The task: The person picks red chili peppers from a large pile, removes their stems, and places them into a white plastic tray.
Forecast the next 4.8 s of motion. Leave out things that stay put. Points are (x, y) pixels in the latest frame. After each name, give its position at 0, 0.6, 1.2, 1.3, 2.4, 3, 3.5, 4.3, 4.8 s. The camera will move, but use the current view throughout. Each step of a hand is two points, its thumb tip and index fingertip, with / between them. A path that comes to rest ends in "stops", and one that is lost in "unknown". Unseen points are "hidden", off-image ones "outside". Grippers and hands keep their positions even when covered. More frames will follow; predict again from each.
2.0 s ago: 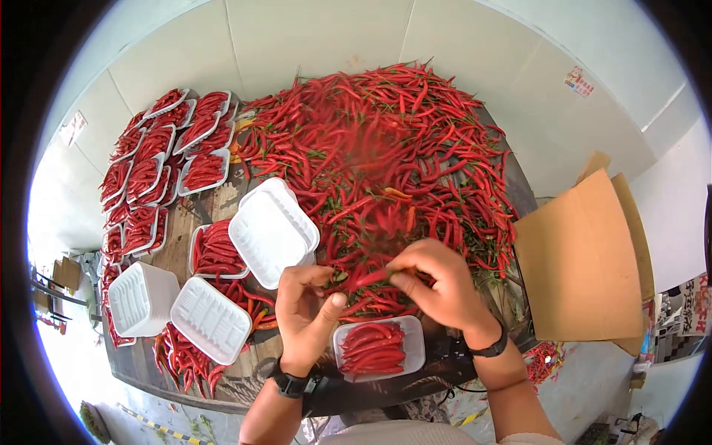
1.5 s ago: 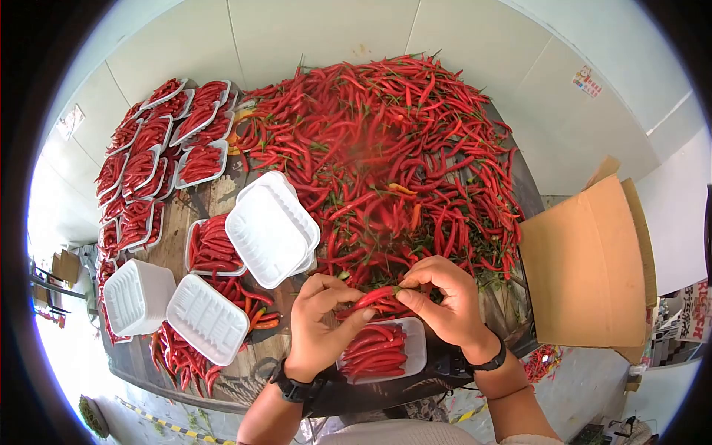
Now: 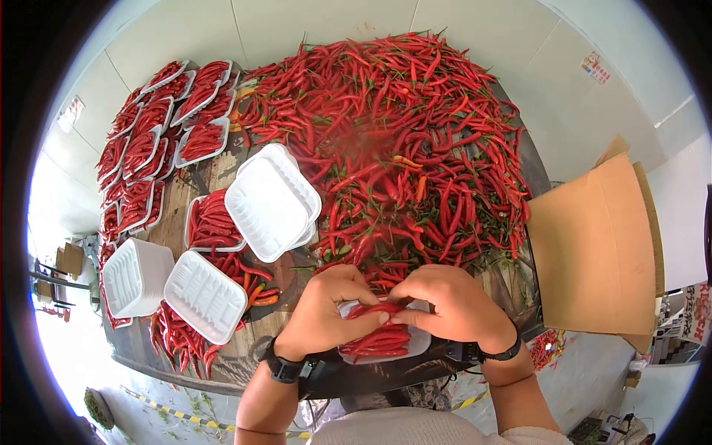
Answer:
red chili pepper: hidden hidden hidden hidden (382, 278) (387, 281) (390, 298) (383, 302) (381, 304)
left hand: (383, 321)/(374, 306) (380, 308)/(376, 299) (381, 303)/(376, 296) (380, 303)/(376, 296) (375, 291)/(366, 277) (373, 291)/(368, 282) (380, 305)/(376, 295) (374, 290)/(373, 287) (379, 302)/(380, 292)
right hand: (398, 319)/(398, 296) (400, 334)/(409, 320) (450, 222)/(457, 217) (447, 226)/(456, 222) (396, 287)/(404, 271) (400, 286)/(412, 277) (464, 219)/(474, 209) (398, 320)/(405, 305) (388, 323)/(396, 307)

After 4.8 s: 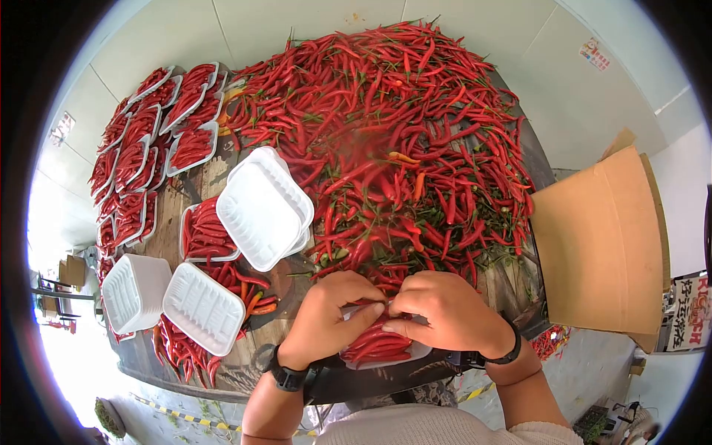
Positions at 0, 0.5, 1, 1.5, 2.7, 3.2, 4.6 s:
red chili pepper: hidden (453, 209) (459, 197) (377, 323) (374, 312) (374, 312) hidden
left hand: (379, 308)/(380, 298) (379, 305)/(376, 297) (372, 295)/(369, 288) (347, 273)/(345, 263) (346, 273)/(344, 264) (345, 267)/(341, 262) (372, 299)/(365, 286)
right hand: (388, 330)/(397, 313) (460, 220)/(468, 212) (479, 208)/(486, 194) (403, 321)/(400, 313) (424, 256)/(421, 244) (412, 241)/(404, 226) (392, 294)/(405, 283)

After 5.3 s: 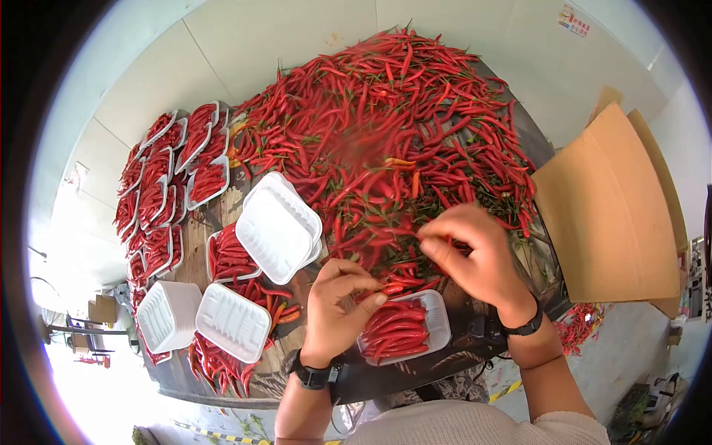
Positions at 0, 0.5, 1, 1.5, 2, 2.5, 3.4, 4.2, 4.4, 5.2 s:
slender red chili pepper: (388, 290) (428, 285) (435, 318) (433, 326) stops
small red chili pepper: hidden hidden hidden hidden hidden (383, 277) (393, 277) (396, 269) (397, 282) (396, 293)
left hand: (384, 300)/(379, 285) (380, 294)/(375, 278) (360, 278)/(364, 273) (356, 272)/(359, 270) (360, 273)/(361, 273) (383, 292)/(373, 275) (382, 289)/(374, 281) (380, 287)/(372, 274) (387, 297)/(380, 278) (392, 305)/(384, 293)
right hand: (425, 247)/(429, 235) (441, 295)/(449, 287) (443, 338)/(441, 332) (448, 325)/(451, 316) (453, 242)/(447, 233) (406, 291)/(399, 274) (405, 278)/(411, 265) (417, 270)/(422, 260) (412, 283)/(416, 272) (412, 299)/(406, 287)

